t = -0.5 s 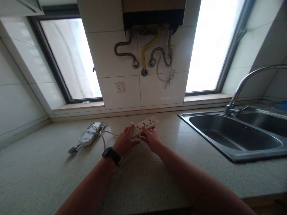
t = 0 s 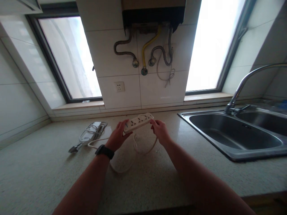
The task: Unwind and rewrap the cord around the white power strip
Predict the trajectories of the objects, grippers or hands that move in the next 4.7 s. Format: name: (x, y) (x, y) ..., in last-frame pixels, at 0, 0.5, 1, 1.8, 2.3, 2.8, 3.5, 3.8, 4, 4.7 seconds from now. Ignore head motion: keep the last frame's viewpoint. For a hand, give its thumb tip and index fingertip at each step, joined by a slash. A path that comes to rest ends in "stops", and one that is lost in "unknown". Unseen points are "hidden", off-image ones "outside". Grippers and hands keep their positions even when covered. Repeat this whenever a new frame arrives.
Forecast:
white power strip with cord: (139, 122) (128, 119) (129, 129) (130, 130) (129, 131) (129, 130) (129, 131) (135, 130) (136, 129) (122, 120)
left hand: (131, 132)/(129, 121) (126, 128)/(121, 119) (127, 135)/(124, 128) (137, 140)/(140, 141) (119, 123)/(122, 118) (119, 127)/(116, 122) (131, 137)/(129, 125) (133, 138)/(132, 123) (130, 135)/(126, 118) (104, 117)/(109, 114)
right hand: (151, 119)/(150, 124) (165, 115)/(162, 119) (149, 136)/(151, 137) (150, 137)/(150, 133) (157, 127)/(160, 128) (160, 116)/(160, 119) (142, 132)/(140, 127) (143, 133)/(145, 127) (148, 126)/(148, 129) (148, 128)/(142, 117)

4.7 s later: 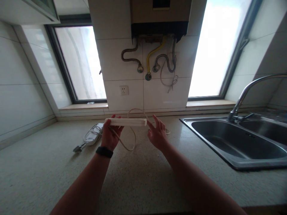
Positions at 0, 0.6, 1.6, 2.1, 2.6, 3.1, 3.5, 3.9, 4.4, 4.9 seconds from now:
white power strip with cord: (126, 122) (130, 123) (139, 128) (137, 136) (136, 139) (136, 140) (136, 146) (139, 154) (142, 163) (142, 148)
left hand: (110, 119)/(114, 116) (116, 120)/(117, 120) (140, 136)/(137, 123) (144, 138)/(141, 128) (140, 129)/(141, 132) (134, 126)/(141, 131) (133, 127)/(148, 139) (143, 137)/(153, 151) (150, 146)/(149, 170) (142, 132)/(158, 148)
right hand: (150, 132)/(145, 121) (137, 143)/(134, 145) (147, 130)/(149, 124) (145, 131)/(145, 127) (146, 129)/(150, 124) (151, 128)/(152, 133) (152, 135)/(148, 135) (158, 145)/(143, 128) (162, 168)/(140, 140) (151, 140)/(148, 137)

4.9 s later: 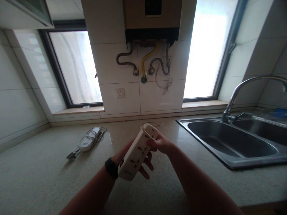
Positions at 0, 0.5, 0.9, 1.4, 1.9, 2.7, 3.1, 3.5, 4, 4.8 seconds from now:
white power strip with cord: (138, 152) (139, 136) (140, 133) (138, 133) (138, 134) (139, 144) (138, 145) (138, 143) (137, 142) (138, 153)
left hand: (138, 136)/(153, 151) (142, 144)/(138, 126) (134, 141)/(135, 123) (137, 146)/(140, 127) (136, 146)/(135, 123) (139, 155)/(141, 128) (139, 152)/(143, 130) (139, 149)/(141, 129) (139, 145)/(136, 127) (134, 160)/(150, 152)
right hand: (146, 143)/(144, 140) (142, 130)/(143, 132) (139, 133)/(140, 134) (143, 134)/(141, 133) (145, 133)/(141, 131) (153, 133)/(153, 135) (148, 129)/(142, 128) (144, 131)/(143, 127) (143, 130)/(149, 137) (153, 153)/(140, 129)

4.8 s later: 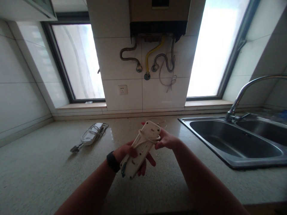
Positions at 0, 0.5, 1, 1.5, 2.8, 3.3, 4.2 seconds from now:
white power strip with cord: (141, 149) (140, 159) (142, 142) (142, 132) (137, 138) (139, 141) (139, 142)
left hand: (137, 155)/(153, 148) (131, 164)/(154, 167) (139, 145)/(144, 135) (141, 139)/(139, 122) (141, 143)/(144, 130) (143, 143)/(141, 125) (143, 143)/(138, 123)
right hand: (156, 149)/(143, 126) (157, 167)/(141, 140) (149, 146)/(146, 130) (140, 136)/(142, 130) (146, 134)/(148, 131) (147, 131)/(146, 129) (147, 136)/(145, 128)

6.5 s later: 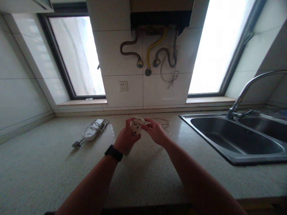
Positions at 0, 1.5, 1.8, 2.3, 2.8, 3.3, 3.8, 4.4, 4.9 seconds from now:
white power strip with cord: (135, 132) (137, 140) (137, 145) (137, 151) (139, 149) (145, 129) (143, 129) (137, 138) (140, 144)
left hand: (140, 134)/(134, 119) (142, 134)/(137, 120) (140, 140)/(142, 125) (137, 143)/(150, 146) (140, 138)/(157, 142) (148, 140)/(143, 118) (141, 139)/(142, 118) (144, 140)/(137, 119) (145, 149)/(145, 125)
right hand: (142, 126)/(143, 121) (148, 126)/(151, 127) (150, 134)/(145, 122) (151, 144)/(138, 128) (147, 137)/(146, 134) (144, 124)/(146, 124) (141, 127)/(143, 126) (145, 126)/(145, 126) (150, 132)/(146, 122)

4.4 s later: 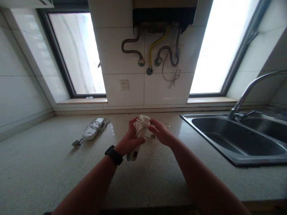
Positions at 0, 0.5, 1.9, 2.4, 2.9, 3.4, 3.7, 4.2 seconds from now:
white power strip with cord: (138, 137) (142, 145) (147, 131) (143, 132) (141, 134) (141, 140) (141, 144) (145, 138)
left hand: (145, 140)/(139, 119) (147, 149)/(146, 125) (151, 141)/(144, 119) (145, 141)/(139, 117) (147, 141)/(139, 116) (144, 144)/(145, 121) (140, 147)/(152, 135) (142, 138)/(150, 127)
right hand: (147, 126)/(146, 126) (152, 132)/(148, 121) (145, 123)/(151, 124) (143, 127)/(146, 124) (151, 128)/(145, 121) (154, 129)/(148, 119) (152, 135)/(145, 126) (149, 127)/(148, 125)

